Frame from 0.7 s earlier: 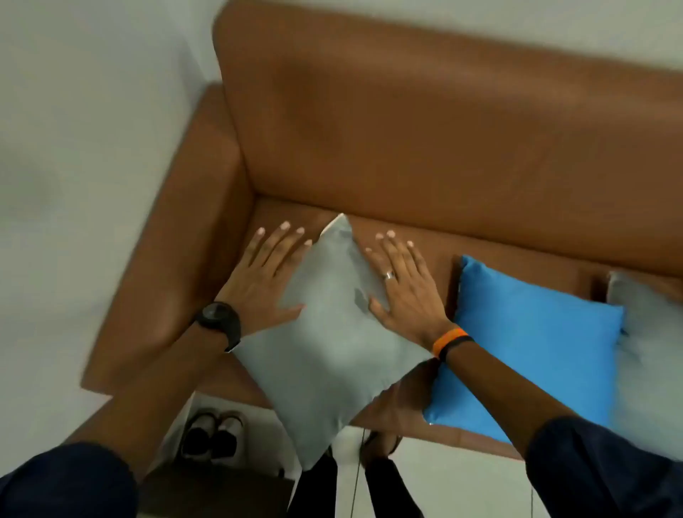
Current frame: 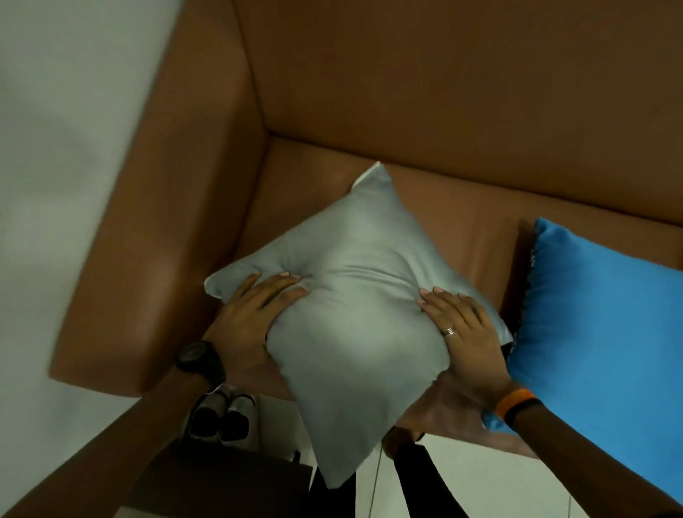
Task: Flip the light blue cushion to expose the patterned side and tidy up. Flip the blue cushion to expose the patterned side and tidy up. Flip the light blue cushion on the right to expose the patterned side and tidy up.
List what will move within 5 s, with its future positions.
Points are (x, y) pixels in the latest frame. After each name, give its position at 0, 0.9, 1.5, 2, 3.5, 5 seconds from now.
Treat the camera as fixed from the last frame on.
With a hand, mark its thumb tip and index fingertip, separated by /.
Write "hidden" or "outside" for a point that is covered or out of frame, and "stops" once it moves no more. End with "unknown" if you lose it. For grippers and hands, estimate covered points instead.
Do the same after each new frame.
light blue cushion with cream floral side: (357, 315) (378, 89) (351, 110) stops
blue cushion with fan-patterned side: (614, 352) (620, 357) (624, 360) (646, 378) outside outside
left hand: (301, 346)/(308, 282) outside (513, 428)/(553, 379) (555, 412)/(591, 357) outside outside
right hand: (425, 339)/(425, 290) (522, 27)/outside outside outside outside outside

